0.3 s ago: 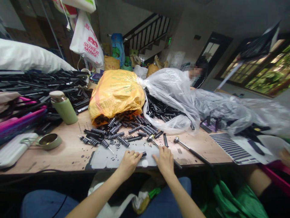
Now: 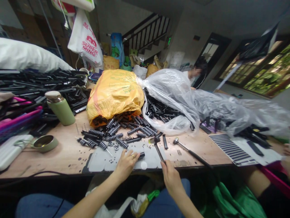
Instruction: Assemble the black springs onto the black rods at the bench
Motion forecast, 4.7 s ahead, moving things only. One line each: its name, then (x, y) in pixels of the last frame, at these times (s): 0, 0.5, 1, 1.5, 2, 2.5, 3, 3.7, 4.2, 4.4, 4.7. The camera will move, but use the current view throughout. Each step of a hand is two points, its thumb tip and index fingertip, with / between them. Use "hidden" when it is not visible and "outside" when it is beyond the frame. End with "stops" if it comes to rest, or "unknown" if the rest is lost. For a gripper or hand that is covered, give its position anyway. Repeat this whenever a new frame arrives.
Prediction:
small hammer with black grip and yellow-marked head: (163, 161) (142, 175) (159, 157) (161, 159) (161, 159) (161, 159) (161, 159) (160, 159) (158, 168) (141, 171) (148, 161)
black ribbed spring piece: hidden hidden hidden (120, 128) (131, 138) (129, 155) (132, 162) (136, 157) (136, 158) (136, 156) hidden
black plastic rod: hidden hidden hidden hidden (139, 141) (139, 153) (136, 161) (139, 156) (139, 156) (139, 155) hidden
left hand: (134, 159)/(140, 154) (141, 168)/(144, 155) (120, 130)/(120, 130) (122, 128)/(122, 124) (140, 138)/(136, 140) (133, 141)/(136, 140) (137, 147)/(140, 150) (136, 161)/(142, 156) (137, 163)/(141, 154) (141, 168)/(143, 155) unknown
right hand: (161, 162)/(160, 167) (142, 174)/(142, 178) (158, 156)/(159, 159) (161, 116)/(163, 115) (139, 147)/(139, 138) (134, 172)/(141, 139) (131, 183)/(139, 145) (149, 158)/(152, 150) (156, 167)/(155, 173) (143, 170)/(141, 176) (148, 161)/(147, 168)

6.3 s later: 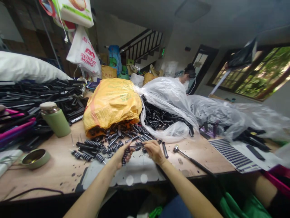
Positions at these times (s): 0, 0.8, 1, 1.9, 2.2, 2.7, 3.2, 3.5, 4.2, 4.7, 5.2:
small hammer with black grip and yellow-marked head: (162, 171) (162, 171) (162, 171) (161, 173) (164, 179) (142, 196) (160, 170) (162, 175) stops
black ribbed spring piece: (126, 156) (129, 169) (130, 174) (136, 172) (133, 169) hidden hidden hidden hidden hidden hidden
black plastic rod: (138, 147) (135, 169) (134, 172) (138, 170) (137, 168) hidden hidden hidden hidden hidden hidden
black ribbed spring piece: hidden hidden hidden hidden hidden hidden hidden hidden hidden (106, 140) (124, 173)
black plastic rod: hidden hidden hidden hidden hidden hidden hidden hidden (133, 169) (139, 168) (128, 174)
left hand: (132, 145)/(133, 152) (133, 153)/(136, 153) (134, 155)/(137, 156) (136, 175)/(142, 167) (130, 172)/(138, 165) (142, 182)/(142, 167) (132, 195)/(142, 184) (134, 183)/(135, 175) (106, 151)/(109, 148) (111, 139)/(113, 135) (128, 156)/(132, 154)
right hand: (146, 146)/(144, 147) (131, 192)/(137, 151) (129, 196)/(136, 154) (148, 174)/(151, 162) (163, 176)/(161, 181) (144, 192)/(143, 196) (159, 164)/(160, 164) (150, 143)/(149, 144) (131, 184)/(134, 155) (138, 181)/(143, 154) (128, 191)/(131, 155)

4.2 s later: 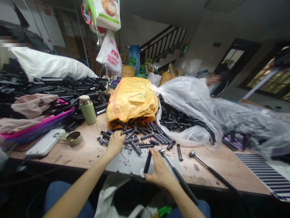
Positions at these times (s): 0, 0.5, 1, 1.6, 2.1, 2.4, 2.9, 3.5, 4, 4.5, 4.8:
small hammer with black grip and yellow-marked head: (177, 174) (177, 174) (177, 174) (177, 174) (177, 174) (179, 173) (155, 181) (153, 182) (179, 173) stops
black ribbed spring piece: hidden (126, 132) (141, 163) (144, 166) (151, 165) (147, 164) (147, 163) hidden hidden hidden hidden
black plastic rod: (148, 162) (154, 162) (145, 164) (147, 167) (154, 164) (151, 163) (150, 162) hidden hidden hidden hidden
left hand: (125, 141)/(128, 139) (130, 131)/(132, 129) (146, 148)/(149, 148) (149, 153)/(152, 156) (149, 168)/(155, 162) (145, 165)/(151, 162) (152, 176)/(155, 163) (153, 173)/(155, 163) (122, 153)/(126, 152) (129, 158)/(132, 158) (131, 163)/(135, 161)
right hand: (146, 175)/(150, 150) (152, 174)/(158, 150) (144, 180)/(149, 148) (140, 186)/(150, 151) (155, 171)/(160, 158) (177, 171)/(176, 176) (156, 177)/(155, 185) (153, 178)/(153, 183) (151, 156)/(149, 155) (134, 155)/(134, 151) (136, 158)/(137, 157)

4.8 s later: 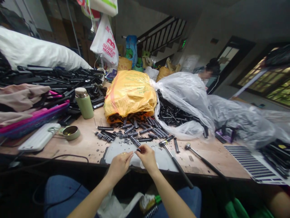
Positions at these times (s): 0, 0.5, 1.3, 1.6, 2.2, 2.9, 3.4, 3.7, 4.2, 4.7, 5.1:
black ribbed spring piece: hidden hidden (127, 171) (116, 163) (107, 152) (113, 153) (112, 155) (112, 153) (113, 152) (112, 148) (114, 149)
left hand: (132, 156)/(135, 153) (134, 161)/(137, 159) (133, 163)/(135, 158) (126, 157)/(125, 161) (113, 149)/(114, 145) (118, 152)/(120, 147) (117, 152)/(118, 144) (117, 150)/(118, 148) (117, 151)/(118, 145) (118, 146)/(118, 144) (119, 146)/(120, 143)
right hand: (137, 151)/(138, 150) (139, 157)/(138, 154) outside/(145, 212) outside/(141, 208) (117, 137)/(116, 136) (122, 143)/(121, 145) (121, 147)/(119, 145) (123, 144)/(121, 142) (119, 148)/(116, 146) (132, 128)/(135, 128) (132, 128)/(133, 128)

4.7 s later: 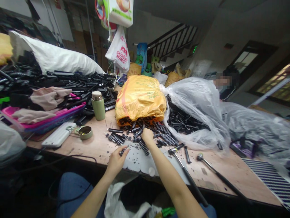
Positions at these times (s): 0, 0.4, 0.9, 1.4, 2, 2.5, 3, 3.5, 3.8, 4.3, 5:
black ribbed spring piece: (123, 151) (124, 152) (124, 152) (119, 151) (123, 151) (117, 147) (119, 146) (125, 147) (132, 148) (143, 149) (151, 150)
left hand: (128, 149)/(128, 148) (129, 150)/(130, 147) (128, 151)/(129, 144) (124, 148)/(124, 146) (127, 150)/(127, 145) (120, 146)/(119, 141) (122, 145)/(123, 141) (129, 146)/(129, 142) (136, 147)/(137, 143) (146, 149)/(147, 143) (160, 149)/(155, 153)
right hand: (141, 132)/(144, 132) (141, 132)/(142, 132) (130, 142)/(129, 147) (129, 139)/(125, 137) (130, 148)/(125, 143) (126, 139)/(121, 136) (129, 138)/(127, 136) (131, 142)/(128, 138) (139, 144)/(135, 141) (162, 134)/(160, 128) (156, 152)/(161, 135)

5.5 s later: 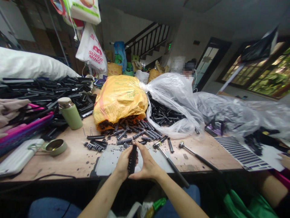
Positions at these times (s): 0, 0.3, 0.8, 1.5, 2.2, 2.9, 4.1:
small hammer with black grip and yellow-marked head: (171, 163) (171, 163) (171, 163) (167, 174) (164, 176) (171, 159) (168, 164)
black ribbed spring piece: (131, 160) (135, 160) (138, 162) (143, 161) (142, 163) hidden hidden
black plastic rod: (134, 159) (137, 159) (141, 161) (146, 159) (143, 162) hidden hidden
left hand: (134, 146)/(136, 149) (137, 147)/(138, 143) (142, 149)/(145, 148) (138, 163)/(145, 159) (156, 182)/(150, 159) (136, 159)/(142, 153) (135, 154)/(136, 147)
right hand: (131, 178)/(136, 143) (132, 177)/(140, 143) (138, 176)/(144, 147) (169, 171)/(167, 178) (164, 173)/(162, 182) (169, 156)/(170, 161) (137, 157)/(136, 151)

